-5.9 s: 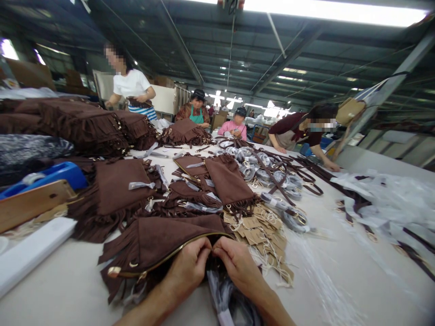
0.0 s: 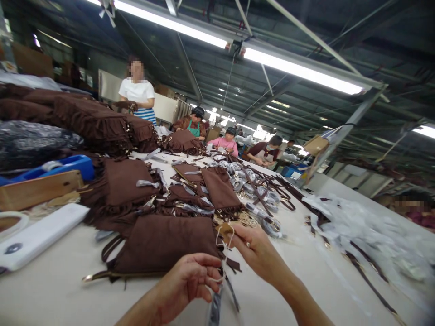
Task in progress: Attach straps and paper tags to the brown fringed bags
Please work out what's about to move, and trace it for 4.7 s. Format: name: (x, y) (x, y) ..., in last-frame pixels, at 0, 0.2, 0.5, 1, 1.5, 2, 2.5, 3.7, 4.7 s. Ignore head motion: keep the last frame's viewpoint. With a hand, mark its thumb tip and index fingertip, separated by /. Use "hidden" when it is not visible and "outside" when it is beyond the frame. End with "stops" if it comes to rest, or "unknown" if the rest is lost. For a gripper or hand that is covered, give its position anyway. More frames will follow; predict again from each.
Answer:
plastic-wrapped brown strap: (216, 308) (216, 308) (216, 308) (216, 308) (216, 308) (216, 308) (216, 308) (244, 273) (251, 269)
kraft paper tag with string: (226, 232) (222, 232) (227, 234) (253, 323) (237, 322) (247, 318) (247, 310) (253, 308) (256, 304)
left hand: (210, 278)/(220, 266) (221, 266)/(227, 272) (213, 280)/(207, 293) (210, 294)/(206, 299) (224, 276)/(215, 295) (213, 268)/(224, 270) (215, 265)/(223, 268) (217, 278)/(229, 288) (231, 261)/(229, 267)
right hand: (229, 233)/(233, 248) (227, 235)/(233, 251) (234, 237)/(235, 247) (243, 297)/(229, 276) (222, 283)/(222, 299) (232, 265)/(229, 268) (228, 263)/(230, 268) (232, 259)/(228, 267) (236, 260)/(233, 267)

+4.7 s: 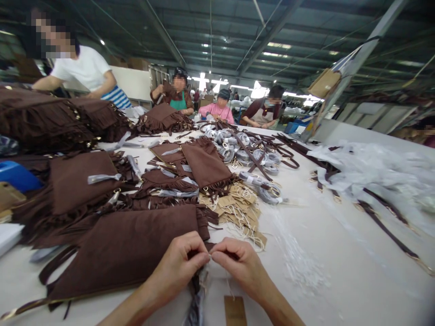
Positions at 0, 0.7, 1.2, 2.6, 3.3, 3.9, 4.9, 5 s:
brown fringed bag: (130, 253) (132, 249) (132, 250) (113, 248) (91, 250) (96, 255) (101, 256) (101, 256)
plastic-wrapped brown strap: (196, 304) (194, 318) (194, 316) (155, 318) (155, 315) outside (184, 304) (181, 312)
kraft paper tag with string: (235, 312) (237, 312) (238, 311) hidden hidden (201, 325) stops
left hand: (206, 256)/(202, 265) (201, 286)/(210, 287) (202, 289)/(204, 293) (184, 275)/(190, 277) (171, 275)/(173, 272) (175, 276)/(191, 278) (183, 260)/(184, 268) (184, 260)/(184, 269)
right hand: (212, 254)/(210, 261) (221, 255)/(220, 265) (215, 265)/(218, 272) (183, 305)/(195, 311) (167, 279)/(179, 285) (171, 299)/(187, 302) (195, 254)/(199, 266) (197, 252)/(198, 264)

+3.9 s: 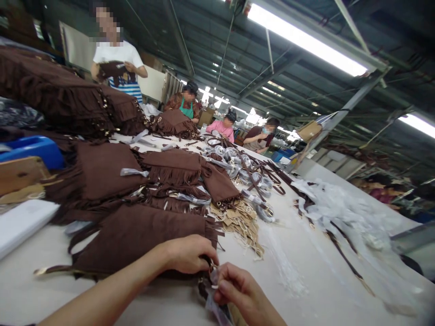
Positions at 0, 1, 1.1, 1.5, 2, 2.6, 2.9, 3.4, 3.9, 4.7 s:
plastic-wrapped brown strap: (215, 303) (221, 291) (223, 296) stops
kraft paper tag with string: (237, 315) (237, 315) (237, 315) (240, 301) (240, 302) (240, 303) (239, 301) (240, 295) (240, 292) (239, 291)
left hand: (206, 269)/(219, 271) (210, 257)/(210, 264) (211, 257)/(210, 264) (210, 256)/(211, 263) (207, 258)/(211, 258) (214, 253)/(213, 259) (210, 238)/(211, 246) (211, 254)/(215, 261) (210, 250)/(214, 258) (209, 245)/(212, 251)
right hand: (219, 282)/(221, 289) (222, 253)/(224, 263) (223, 251)/(225, 260) (221, 251)/(221, 261) (218, 255)/(220, 265) (219, 257)/(215, 263) (215, 252)/(213, 259) (216, 241)/(218, 250) (216, 240)/(218, 249) (219, 248)/(220, 249)

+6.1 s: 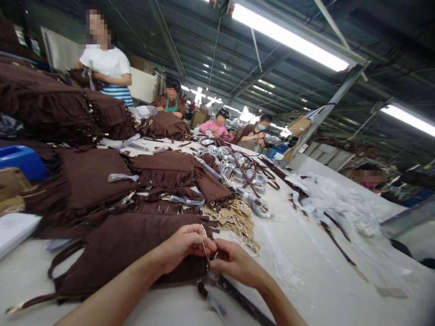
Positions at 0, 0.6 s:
kraft paper tag with string: (222, 258) (213, 252)
left hand: (207, 243)/(203, 240) (211, 256)/(223, 237)
right hand: (213, 265)/(211, 262) (217, 248)/(215, 247)

